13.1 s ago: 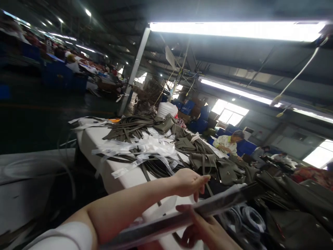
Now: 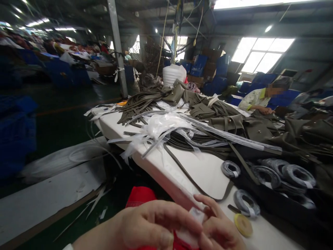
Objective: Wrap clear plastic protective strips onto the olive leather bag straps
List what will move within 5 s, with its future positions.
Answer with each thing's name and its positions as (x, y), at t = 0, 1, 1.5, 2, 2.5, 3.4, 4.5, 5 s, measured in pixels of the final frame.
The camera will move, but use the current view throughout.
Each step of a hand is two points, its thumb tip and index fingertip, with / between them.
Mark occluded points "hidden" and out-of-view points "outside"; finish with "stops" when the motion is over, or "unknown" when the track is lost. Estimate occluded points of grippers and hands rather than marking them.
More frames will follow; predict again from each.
olive leather strap: (200, 190) (200, 190) (200, 190) (200, 190) (200, 190) (200, 190) (200, 190) (179, 170)
clear plastic sleeve strip: (194, 221) (192, 206) (200, 206) (200, 207) (199, 211) (197, 226) (184, 195) (160, 182)
left hand: (179, 236)/(197, 225) (193, 189)/(198, 186) (201, 206)/(194, 217) (201, 207)/(197, 219) (198, 221)/(199, 231) (201, 237)/(202, 243) (189, 214)/(180, 222) (163, 184)/(163, 193)
right hand: (202, 238)/(201, 243) (194, 216)/(193, 223) (227, 218)/(225, 212) (239, 224)/(243, 218) (202, 209)/(201, 216) (200, 212)/(202, 223) (183, 197)/(191, 207) (175, 169)/(175, 168)

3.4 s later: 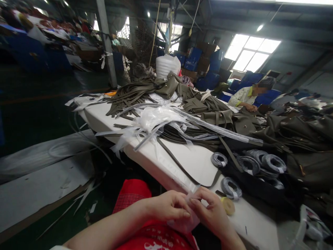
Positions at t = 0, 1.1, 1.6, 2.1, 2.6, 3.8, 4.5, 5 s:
olive leather strap: (193, 180) (193, 180) (174, 162) (168, 161) (165, 156) (186, 173) (209, 155) (219, 153)
clear plastic sleeve strip: (189, 210) (178, 184) (153, 173) (154, 171) (151, 173) (142, 164) hidden hidden
left hand: (193, 219)/(193, 224) (182, 201)/(173, 209) (157, 175)/(157, 184) (156, 175)/(151, 189) (156, 175)/(149, 189) (172, 196)/(163, 196) unknown
right hand: (192, 198)/(194, 208) (176, 187)/(183, 195) (169, 161)/(168, 161) (157, 176)/(158, 181) (164, 160)/(165, 161) (198, 163)/(199, 164) (210, 137)/(201, 149) (176, 178)/(181, 182)

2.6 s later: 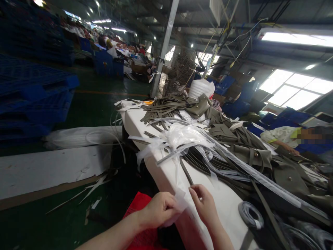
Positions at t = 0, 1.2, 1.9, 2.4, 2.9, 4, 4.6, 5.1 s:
olive leather strap: (194, 187) (223, 227) (267, 221) (280, 222) (259, 226) (280, 244) (272, 233) (241, 223)
clear plastic sleeve strip: (178, 205) (170, 188) hidden hidden outside (189, 230) (193, 239) (196, 245)
left hand: (185, 212)/(172, 223) outside/(189, 244) unknown
right hand: (190, 190)/(189, 191) (237, 217)/(238, 218) (267, 193)/(249, 202) (209, 227)/(213, 235) (240, 209)/(232, 205) (258, 228)/(254, 233) (242, 219)/(240, 226) (204, 214)/(204, 222)

